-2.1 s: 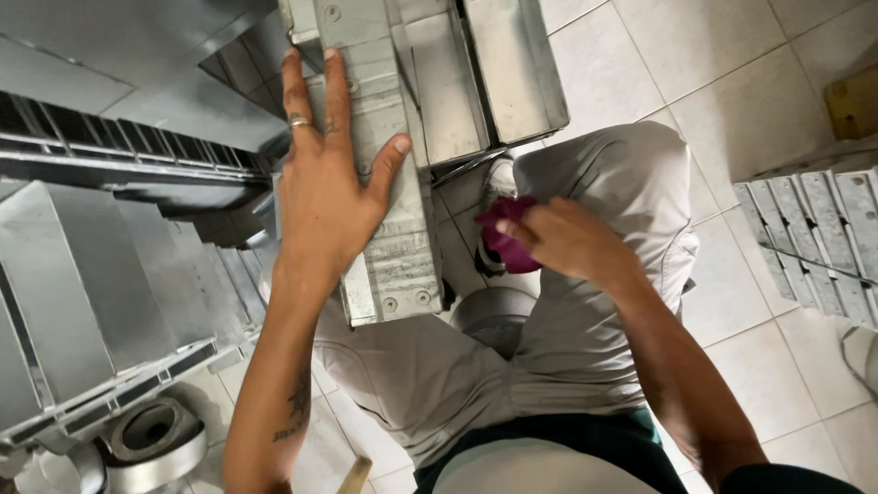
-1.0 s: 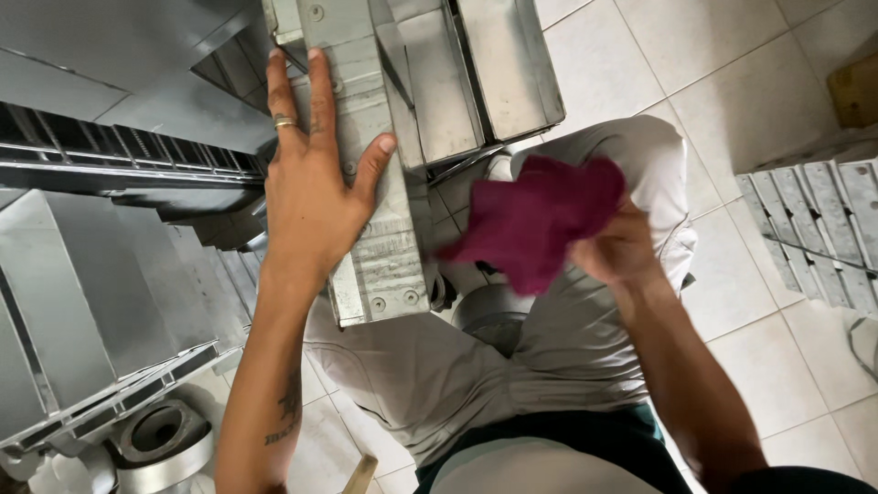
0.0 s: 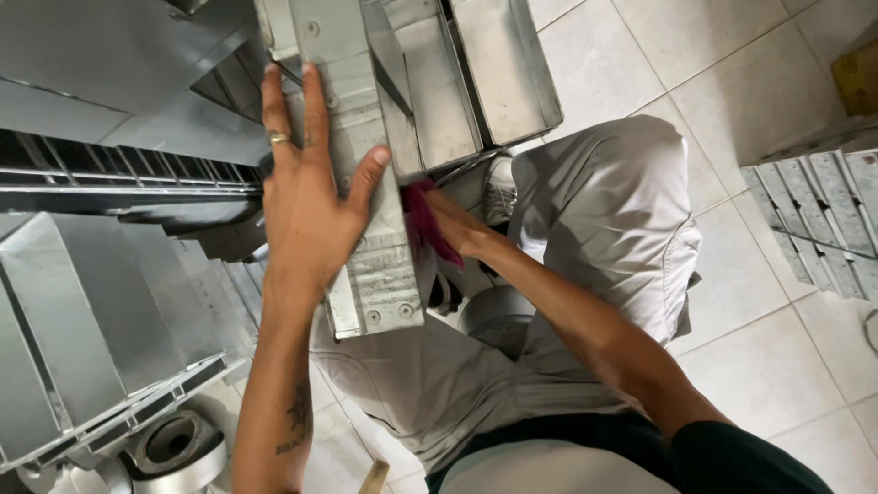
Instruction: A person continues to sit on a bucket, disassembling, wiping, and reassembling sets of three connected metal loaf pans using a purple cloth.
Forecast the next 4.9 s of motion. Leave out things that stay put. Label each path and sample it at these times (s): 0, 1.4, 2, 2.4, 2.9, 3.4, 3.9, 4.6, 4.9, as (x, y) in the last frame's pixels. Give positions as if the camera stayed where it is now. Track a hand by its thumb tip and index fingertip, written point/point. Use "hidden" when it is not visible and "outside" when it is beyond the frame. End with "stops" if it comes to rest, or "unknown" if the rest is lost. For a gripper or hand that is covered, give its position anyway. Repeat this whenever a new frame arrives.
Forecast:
set of three connected metal loaf pans: (357, 145) (351, 145) (357, 146) (361, 137) (375, 107) (363, 113) (367, 115) (378, 109) (380, 108)
purple cloth: (427, 220) (407, 97) (398, 116) (419, 130) (419, 115) (409, 119) (411, 125) (429, 132) (431, 146)
left hand: (387, 152)/(307, 72) (381, 157)/(302, 75) (379, 154)/(301, 74) (308, 119)/(282, 17) (329, 48)/(360, 8) (313, 68)/(334, 19) (316, 80)/(342, 49) (326, 66)/(351, 45) (330, 60)/(354, 42)
right hand: (401, 198)/(380, 226) (414, 113)/(391, 118) (378, 86)/(395, 127) (411, 125)/(422, 149) (410, 142)/(416, 151) (400, 144)/(406, 157) (409, 146)/(415, 159) (396, 172)/(421, 112) (415, 205)/(412, 195)

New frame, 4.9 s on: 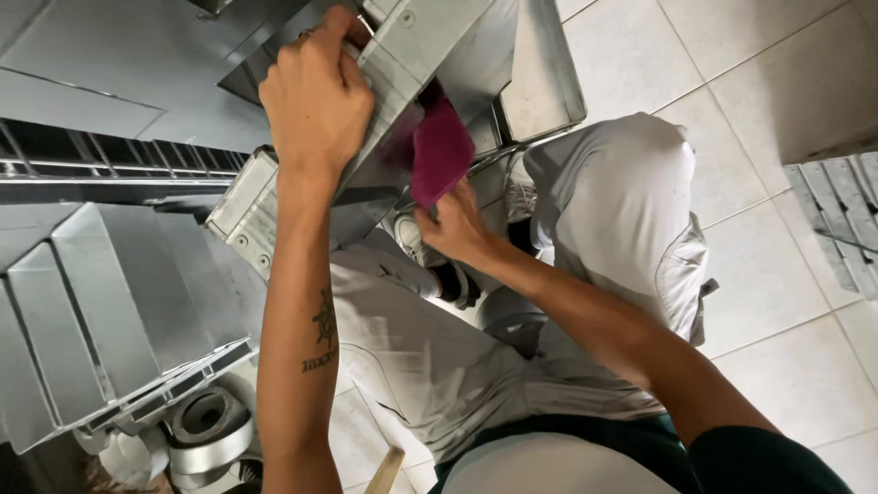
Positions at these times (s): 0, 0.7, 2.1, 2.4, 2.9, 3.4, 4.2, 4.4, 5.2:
purple cloth: (440, 151) (414, 173) (435, 134) (436, 134) (436, 136) (441, 141) (449, 134) (486, 132) (503, 26)
right hand: (425, 209)/(421, 199) (403, 185)/(404, 182) (436, 157)/(413, 114) (437, 154)/(438, 155) (446, 129)/(450, 149) (447, 135)/(445, 151) (487, 171)/(460, 155) (567, 170)/(529, 105) (515, 8)/(511, 10)

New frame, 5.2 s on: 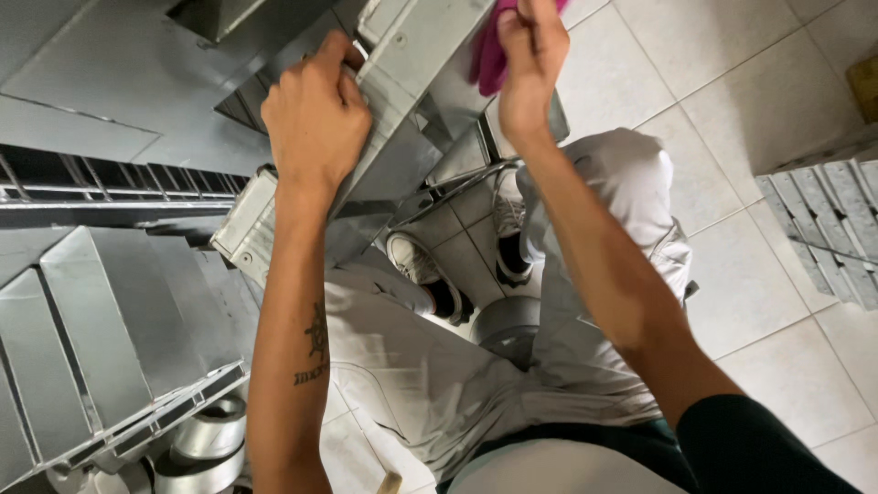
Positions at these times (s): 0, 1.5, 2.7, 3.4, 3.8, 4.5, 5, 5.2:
set of three connected metal loaf pans: (387, 126) (372, 145) (371, 139) (362, 140) (356, 133) (332, 147) stops
purple cloth: (494, 48) (478, 104) (400, 103) (419, 64) (347, 104) (287, 180) (319, 148) (386, 68)
left hand: (337, 94)/(353, 74) (319, 117)/(340, 95) (335, 73)/(359, 55) (259, 167)/(279, 144) (246, 224)/(241, 202) (206, 245)/(248, 266) (208, 245)/(239, 274) (212, 242)/(252, 270)
right hand: (504, 32)/(501, 33) (494, 67)/(491, 82) (396, 74)/(385, 32) outside/(482, 24) (316, 156)/(307, 136) (305, 252)/(288, 237) (346, 218)/(331, 208) (386, 140)/(380, 113)

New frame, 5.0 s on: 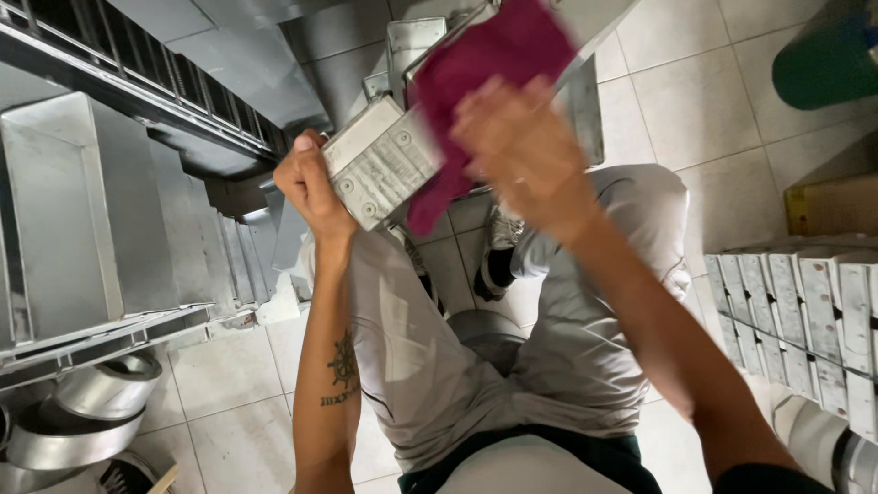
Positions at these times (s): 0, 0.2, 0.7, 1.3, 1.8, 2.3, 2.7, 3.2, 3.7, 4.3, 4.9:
set of three connected metal loaf pans: (460, 103) (471, 98) (463, 102) (463, 96) (476, 94) (476, 100) (471, 110) (464, 113) (477, 99) (580, 126) (551, 157)
purple cloth: (480, 85) (580, 32) (400, 140) (406, 120) (501, 63) (574, 70) (531, 120) (516, 131) (527, 134) (634, 215) (697, 241)
left hand: (303, 150)/(314, 194) (314, 147)/(330, 193) (305, 148)/(351, 164) (296, 160)/(338, 188) (300, 157)/(335, 189) (302, 155)/(338, 188) (304, 155)/(348, 182) (302, 155)/(341, 185) (334, 152)/(350, 190) (590, 277)/(547, 262) (671, 397)/(674, 330)
right hand: (474, 163)/(462, 149) (548, 99)/(541, 74) (362, 193)/(351, 175) (385, 162)/(362, 167) (476, 158)/(457, 118) (528, 125)/(557, 91) (542, 127)/(539, 71) (522, 129)/(510, 102) (535, 154)/(536, 135) (623, 235)/(615, 221) (676, 258)/(653, 239)

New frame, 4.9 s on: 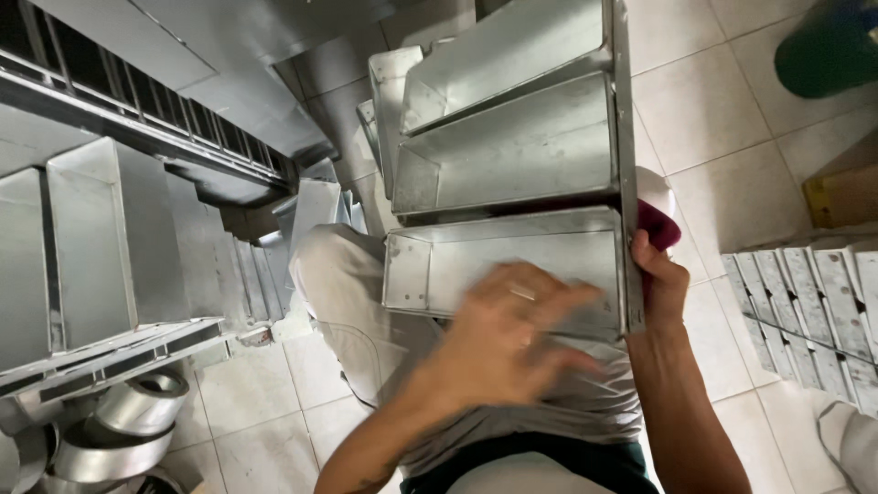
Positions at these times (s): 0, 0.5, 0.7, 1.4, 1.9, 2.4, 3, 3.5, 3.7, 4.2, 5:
set of three connected metal loaf pans: (510, 158) (497, 201) (490, 192) (409, 175) (407, 180) (408, 174) (413, 175) (403, 177) stops
purple cloth: (657, 226) (660, 242) (679, 208) (429, 231) (411, 249) (424, 240) (401, 235) (466, 226) (483, 199) (482, 220) (507, 210)
left hand: (603, 367)/(596, 301) (382, 208)/(387, 198) (357, 217)/(351, 193) (364, 237)/(298, 177) (375, 235)/(312, 175) (371, 235)/(307, 176) (376, 234)/(315, 176) (360, 238)/(310, 187) (358, 236)/(303, 187) (367, 240)/(298, 182) (369, 247)/(300, 184)
right hand: (637, 244)/(618, 228) (662, 261)/(658, 232) (666, 234)/(666, 213) (428, 315)/(407, 273) (390, 285)/(387, 279) (424, 219)/(419, 217) (451, 181)/(394, 202) (509, 224)/(492, 200) (512, 235)/(508, 210) (547, 195)/(495, 186) (505, 210)/(504, 195)

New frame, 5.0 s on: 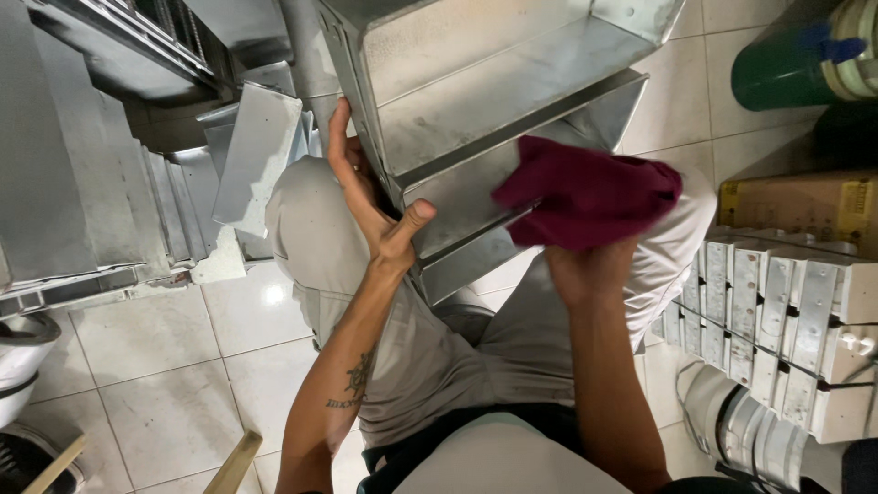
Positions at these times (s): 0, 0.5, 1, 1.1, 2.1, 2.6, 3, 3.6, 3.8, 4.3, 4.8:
set of three connected metal loaf pans: (501, 137) (508, 134) (520, 149) (521, 154) (515, 146) (502, 150) (505, 153) (479, 141) (489, 145) (488, 150) (479, 147)
purple cloth: (587, 195) (451, 168) (434, 212) (467, 200) (477, 200) (599, 129) (539, 173) (592, 182) (516, 241) (495, 245) (458, 277)
left hand: (444, 223)/(328, 105) (437, 218)/(329, 106) (431, 228)/(333, 109) (437, 232)/(336, 109) (453, 217)/(344, 102) (446, 212)/(340, 106) (455, 216)/(346, 105) (417, 196)/(307, 108) (393, 189)/(302, 116) (407, 195)/(306, 110) (392, 198)/(294, 122)
right hand: (587, 195)/(585, 175) (425, 195)/(426, 176) (458, 234)/(435, 214) (496, 223)/(472, 200) (480, 212)/(459, 212) (581, 150)/(570, 145) (523, 201)/(518, 187) (626, 213)/(622, 223) (530, 286)/(516, 282) (489, 275)/(482, 246) (467, 254)/(458, 243)

